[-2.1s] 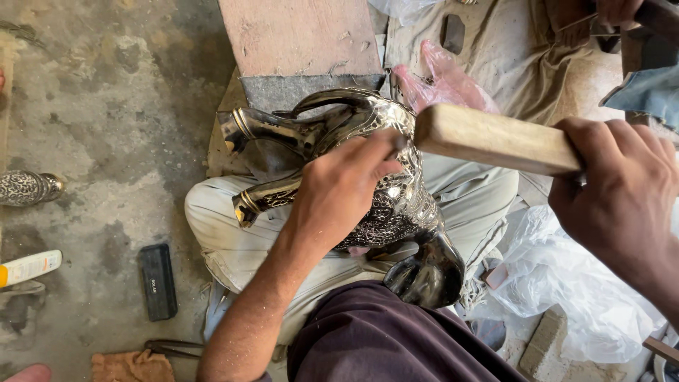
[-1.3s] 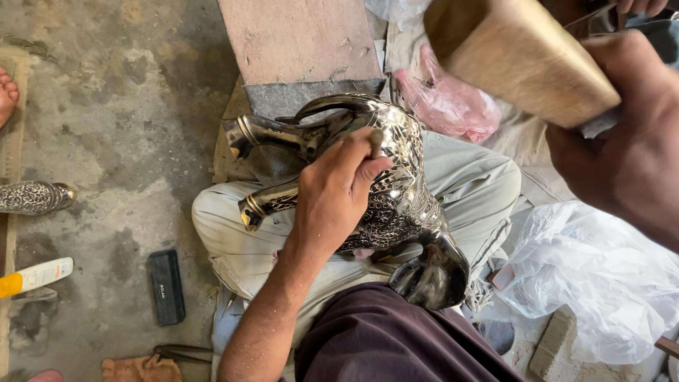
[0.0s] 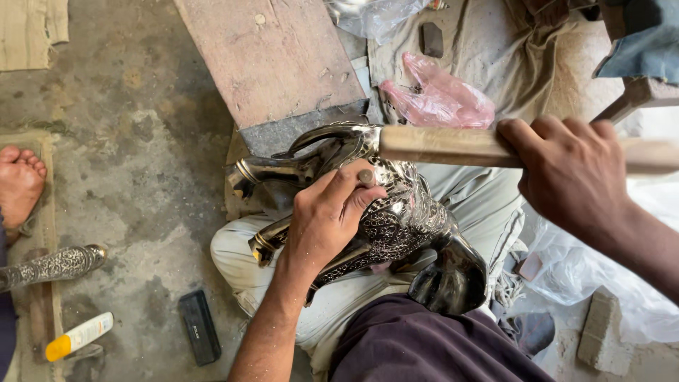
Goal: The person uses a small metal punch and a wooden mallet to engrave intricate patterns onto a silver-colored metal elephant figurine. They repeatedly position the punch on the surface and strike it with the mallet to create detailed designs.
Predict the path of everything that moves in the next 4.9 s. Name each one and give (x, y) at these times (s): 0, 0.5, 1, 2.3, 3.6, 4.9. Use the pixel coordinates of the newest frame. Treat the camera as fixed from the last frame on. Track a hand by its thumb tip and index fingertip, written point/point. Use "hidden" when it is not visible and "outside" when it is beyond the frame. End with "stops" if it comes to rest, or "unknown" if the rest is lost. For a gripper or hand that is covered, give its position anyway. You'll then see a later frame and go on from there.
wooden mallet stick: (509, 149) (604, 83) (586, 89) (502, 96) (470, 118) (501, 130)
small metal punch: (366, 178) (368, 176) (368, 171) (363, 171) (337, 210) (346, 173)
left hand: (383, 190)/(367, 164) (382, 188)/(370, 166) (384, 185)/(370, 164) (381, 182)/(367, 163) (361, 201)/(339, 201) (363, 184)/(347, 173)
right hand: (522, 147)/(511, 127) (551, 126)/(545, 107) (548, 136)/(543, 110) (531, 144)/(550, 105) (510, 109)/(497, 92) (542, 144)/(544, 122)

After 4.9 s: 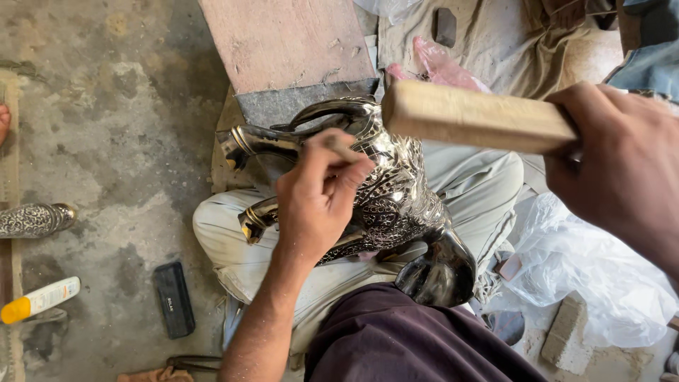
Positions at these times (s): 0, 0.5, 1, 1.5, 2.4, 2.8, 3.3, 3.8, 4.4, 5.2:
wooden mallet stick: (509, 122) (568, 72) (538, 169) (475, 194) (449, 186) (499, 137) (445, 123) (489, 148) (447, 162) (483, 150)
small metal punch: (346, 152) (362, 157) (430, 164) (448, 185) (368, 183) (333, 181) (322, 204) (395, 180) (358, 168) (306, 151)
left hand: (362, 165)/(347, 152) (380, 165)/(364, 147) (388, 154)/(433, 144) (411, 161)/(440, 159) (360, 196)/(355, 181) (352, 185)/(345, 176) (346, 195)/(331, 196) (370, 183)/(395, 173) (351, 188)/(341, 184) (341, 174)/(316, 153)
right hand: (549, 140)/(555, 117) (536, 116)/(543, 106) (528, 179)/(543, 173) (485, 211)/(499, 200) (539, 163)/(533, 121) (536, 140)/(537, 126) (483, 121)/(477, 110) (520, 161)/(521, 141) (487, 150)/(468, 138) (487, 205)/(514, 161)

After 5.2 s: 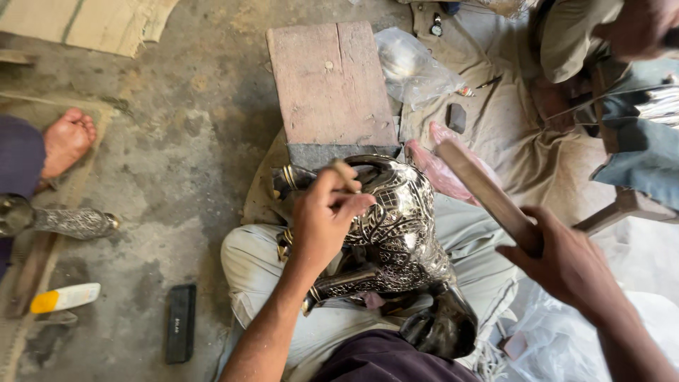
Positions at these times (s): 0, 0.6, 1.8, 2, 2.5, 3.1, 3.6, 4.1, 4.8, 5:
wooden mallet stick: (493, 198) (499, 261) (491, 194) (479, 198) (452, 203) (473, 211) (476, 215) (479, 213) (460, 205) (462, 208)
small metal punch: (345, 176) (310, 214) (407, 200) (403, 202) (386, 223) (380, 218) (377, 216) (374, 216) (384, 215) (387, 214)
left hand: (371, 197)/(352, 179) (335, 221)/(320, 205) (416, 211)/(410, 191) (414, 214)/(408, 194) (408, 211)/(399, 202) (404, 208)/(393, 200) (398, 206)/(386, 199) (392, 207)/(383, 203) stops
right hand: (498, 247)/(522, 211) (486, 308)/(506, 292) (501, 285)/(531, 240) (515, 277)/(542, 234) (535, 255)/(530, 210) (528, 240)/(526, 200) (519, 229)/(507, 200) (518, 222)/(504, 195) (515, 223)/(506, 194) (521, 229)/(512, 201)

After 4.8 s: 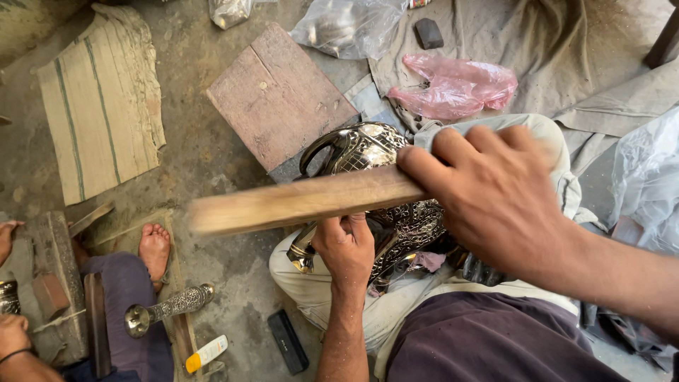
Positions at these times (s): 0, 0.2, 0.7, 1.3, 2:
wooden mallet stick: (366, 192) (376, 190) (346, 167) (377, 182) (377, 201)
left hand: (358, 202)/(350, 202) (358, 202)/(348, 203) (362, 196)/(347, 183) (349, 203)/(335, 196) (355, 213)/(351, 212)
right hand: (437, 176)/(409, 155) (455, 175)/(425, 155) (454, 189)/(448, 150) (456, 177)/(451, 150) (428, 188)/(415, 163)

